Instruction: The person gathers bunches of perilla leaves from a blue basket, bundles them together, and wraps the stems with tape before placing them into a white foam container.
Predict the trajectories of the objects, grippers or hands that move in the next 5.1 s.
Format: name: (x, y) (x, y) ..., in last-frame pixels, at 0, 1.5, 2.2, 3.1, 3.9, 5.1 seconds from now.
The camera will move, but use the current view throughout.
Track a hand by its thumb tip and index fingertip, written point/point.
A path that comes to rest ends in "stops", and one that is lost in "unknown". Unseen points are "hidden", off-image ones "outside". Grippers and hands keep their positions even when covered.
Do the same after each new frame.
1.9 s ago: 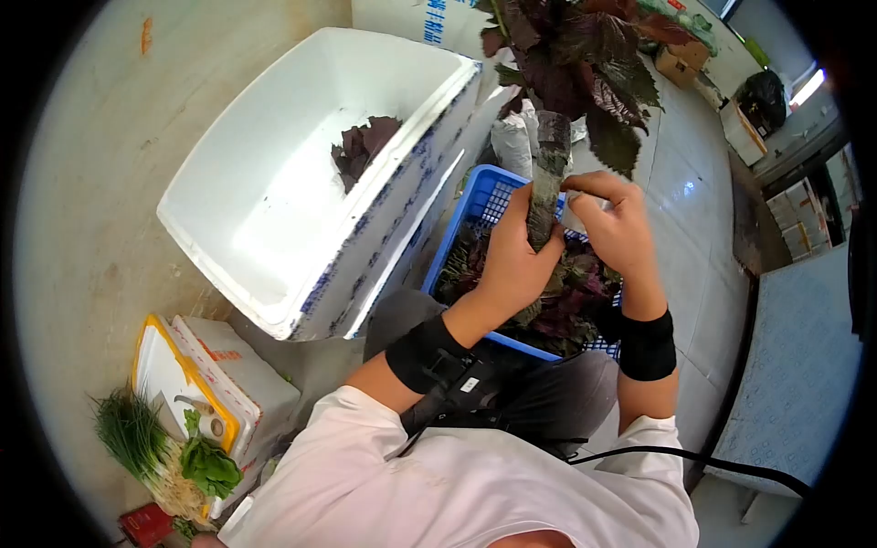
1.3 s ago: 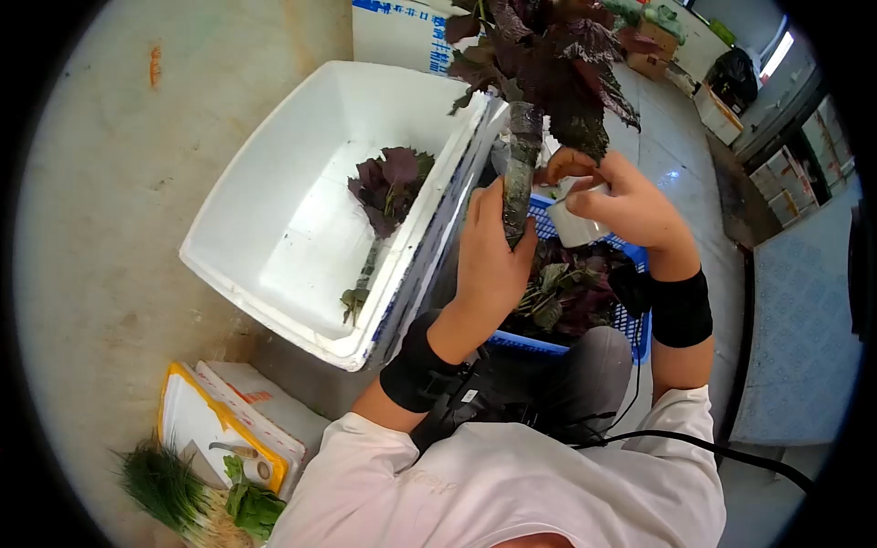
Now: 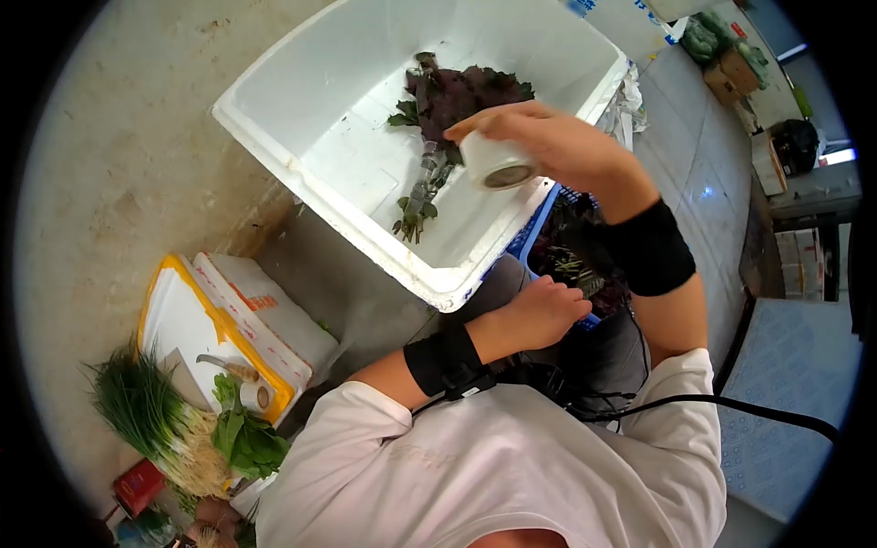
roll of clear tape: (499, 160) (702, 310) (671, 289) (673, 327) hidden hidden
bunch of purple perilla with green stems: hidden (684, 272) (659, 268) (700, 272) (712, 274) (722, 220)
left hand: (566, 316)/(576, 311) (596, 268)/(582, 260) (572, 274)/(558, 258) (596, 247)/(595, 231) (601, 249)/(601, 239) (656, 154)/(654, 153)
right hand: (470, 134)/(447, 142) (698, 303)/(701, 291) (672, 273)/(671, 272) (670, 323)/(681, 316) (685, 309)/(691, 290) (731, 247)/(730, 237)

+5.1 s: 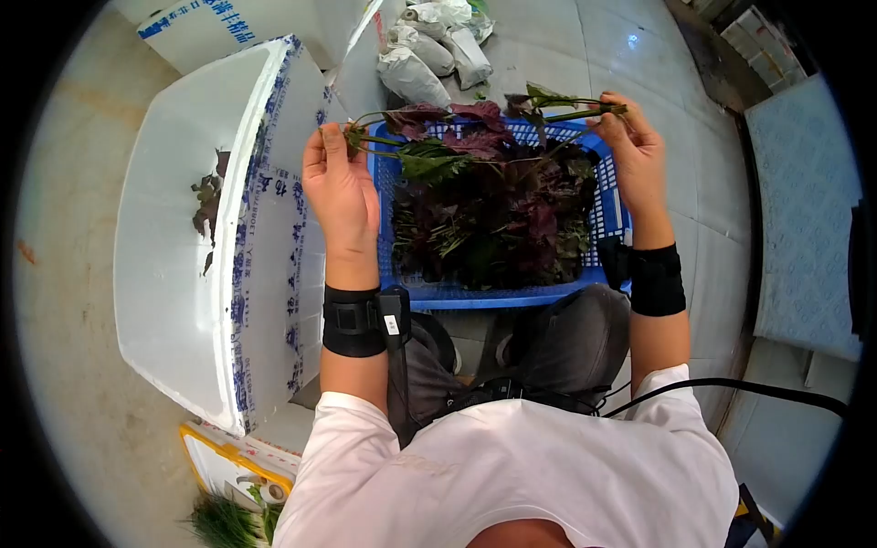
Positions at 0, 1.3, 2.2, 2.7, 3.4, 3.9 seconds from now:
bunch of purple perilla with green stems: (418, 144) (649, 240) (360, 156) (337, 168) (362, 181) (419, 197)
left hand: (329, 126)/(337, 121) (519, 128)/(557, 120) (354, 136)/(354, 123) (351, 148)/(318, 140) (400, 140)/(390, 127) (427, 147)/(437, 124)
right hand: (608, 109)/(600, 93) (520, 167)/(538, 131) (470, 109)/(476, 95) (464, 248)/(451, 238) (538, 116)/(527, 104) (440, 160)/(446, 138)

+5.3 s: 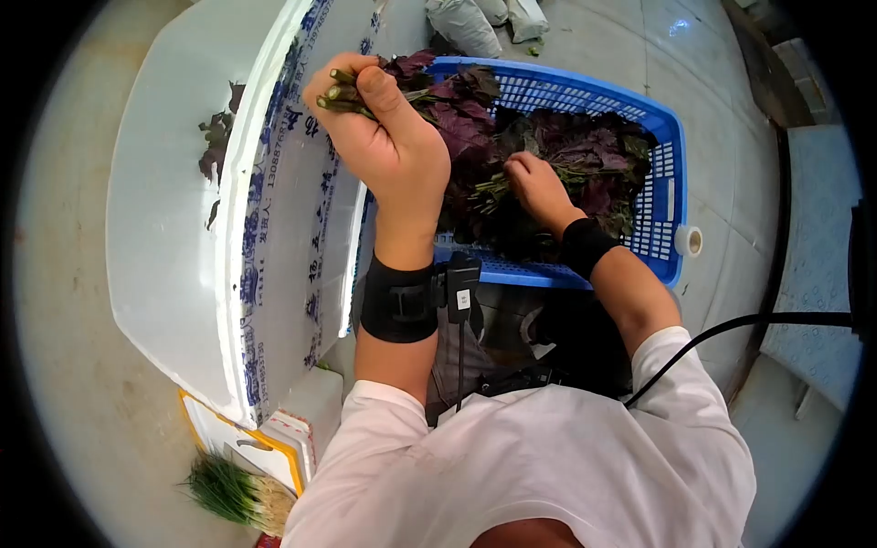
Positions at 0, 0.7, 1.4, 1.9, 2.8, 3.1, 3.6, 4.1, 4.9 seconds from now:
bunch of purple perilla with green stems: (418, 103) (390, 102) (392, 117) (437, 129) (547, 185) (530, 165) (524, 147) (530, 145) (542, 128)
left hand: (378, 66)/(375, 61) (344, 80)/(340, 75) (359, 81)/(354, 70) (387, 58)/(380, 49) (592, 127)/(538, 48) (552, 83)/(535, 46) (506, 61)/(490, 38) (560, 117)/(552, 77) (568, 138)/(564, 91)
right hand: (510, 178)/(506, 164) (507, 184)/(489, 177) (592, 139)/(583, 127) (781, 78)/(764, 58) (572, 89)/(522, 42) (526, 102)/(480, 35) (506, 177)/(490, 106) (512, 176)/(488, 82) (577, 147)/(568, 89)

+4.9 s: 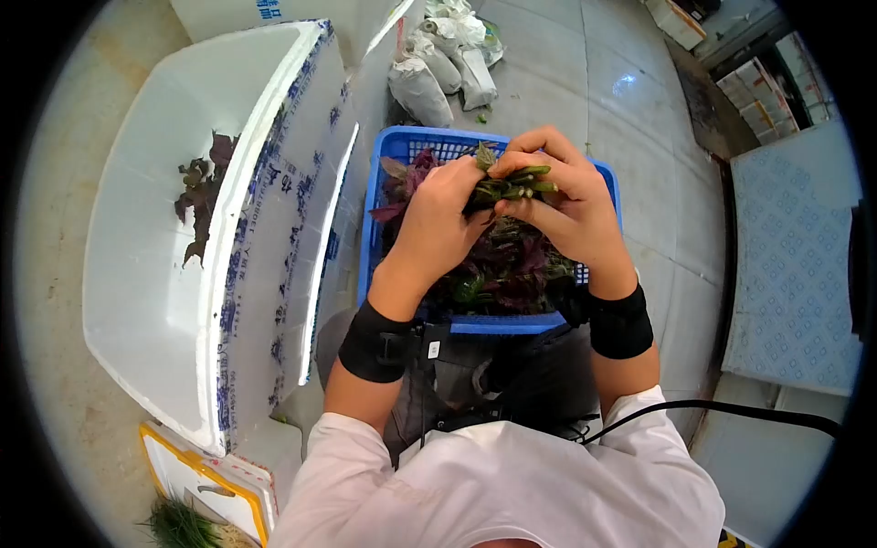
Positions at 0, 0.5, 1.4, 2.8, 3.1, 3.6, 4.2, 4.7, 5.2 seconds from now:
roll of clear tape: (629, 282) (629, 282) (629, 282) (629, 282) (629, 282) (629, 282) (629, 282) (632, 280) (623, 261)
bunch of purple perilla with green stems: (473, 192) (458, 177) (377, 149) (518, 239) (503, 226) (473, 214) (492, 228) (503, 225) (560, 249)
left hand: (496, 199)/(493, 161) (481, 204)/(480, 171) (366, 127)/(357, 132) (520, 204)/(505, 172) (513, 192)/(494, 150) (470, 162)/(458, 142) (502, 173)/(503, 161) (495, 162)/(486, 186) (581, 252)/(574, 223)
right hand: (499, 205)/(490, 160) (513, 198)/(506, 155) (430, 245)/(424, 241) (511, 179)/(491, 148) (506, 164)/(492, 143) (459, 242)/(472, 152) (483, 249)/(479, 182) (644, 293)/(650, 268) (623, 278)/(628, 247)

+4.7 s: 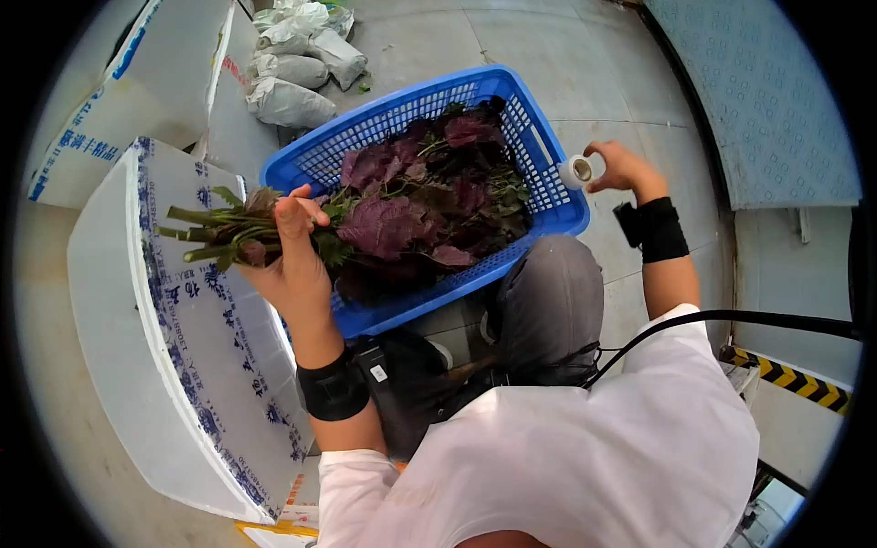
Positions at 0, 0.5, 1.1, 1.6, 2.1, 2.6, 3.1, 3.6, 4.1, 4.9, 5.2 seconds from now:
roll of clear tape: (577, 171) (525, 173) (492, 178) (459, 149) (380, 176) (381, 168) (418, 155) (423, 145) (407, 150) (388, 175) (384, 153)
bunch of purple perilla with green stems: (336, 230) (426, 207) (407, 250) (393, 260) (395, 253) (379, 249) (378, 236) (419, 249) (412, 247) (412, 270) (394, 240)
left hand: (280, 182)/(301, 201) (453, 197)/(430, 168) (425, 205)/(425, 208) (387, 213)/(394, 199) (399, 194)/(375, 171) (341, 210)/(348, 154) (312, 199)/(357, 166) (366, 196)/(387, 172) (361, 204)/(393, 194) (375, 209)/(360, 171) (366, 207)/(364, 187)
right hand: (599, 177)/(593, 147) (541, 188)/(531, 149) (491, 209)/(483, 153) (455, 200)/(426, 179) (365, 232)/(348, 207) (359, 206)/(354, 175) (392, 198)/(380, 131) (438, 199)/(388, 159) (434, 212)/(390, 181) (447, 248)/(392, 228) (431, 216)/(384, 197)

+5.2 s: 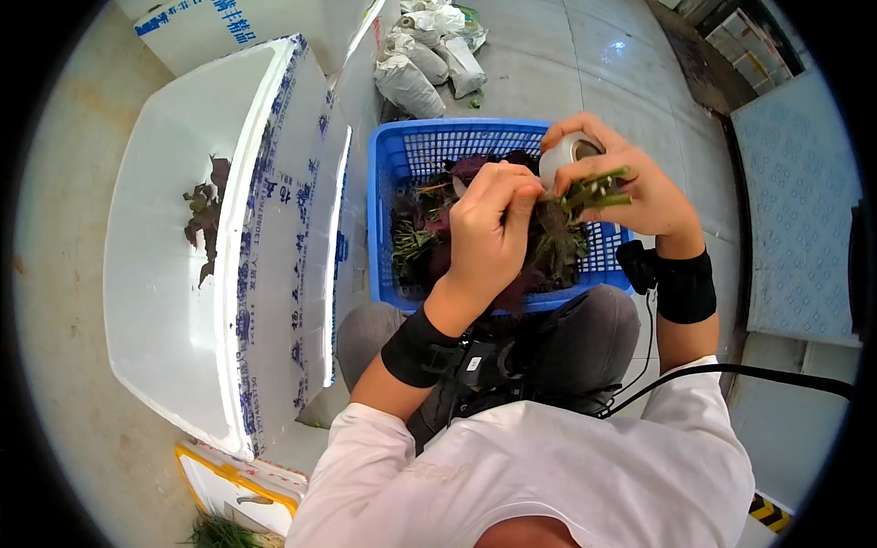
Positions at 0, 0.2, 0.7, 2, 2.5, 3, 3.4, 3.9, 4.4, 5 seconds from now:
roll of clear tape: (571, 162) (585, 134) (583, 156) (589, 137) (616, 152) (649, 157) (650, 163) (651, 164) (645, 161) (666, 160)
bunch of purple perilla with green stems: (548, 226) (535, 206) (530, 219) (558, 228) (591, 234) (609, 236) (639, 249) (614, 227) (623, 249) (635, 221)
left hand: (546, 192)/(534, 179) (567, 204)/(549, 153) (524, 180)/(523, 148) (565, 193)/(543, 134) (596, 203)/(597, 150) (627, 215)/(616, 154) (651, 218)/(629, 149) (618, 191)/(610, 135) (625, 173)/(630, 136) (654, 157)/(639, 107)
right hand: (579, 221)/(559, 191) (571, 193)/(558, 158) (567, 183)/(549, 115) (572, 183)/(569, 105) (602, 200)/(598, 117) (624, 192)/(641, 116) (636, 208)/(626, 120) (623, 194)/(630, 138) (631, 197)/(612, 120) (641, 184)/(634, 142)

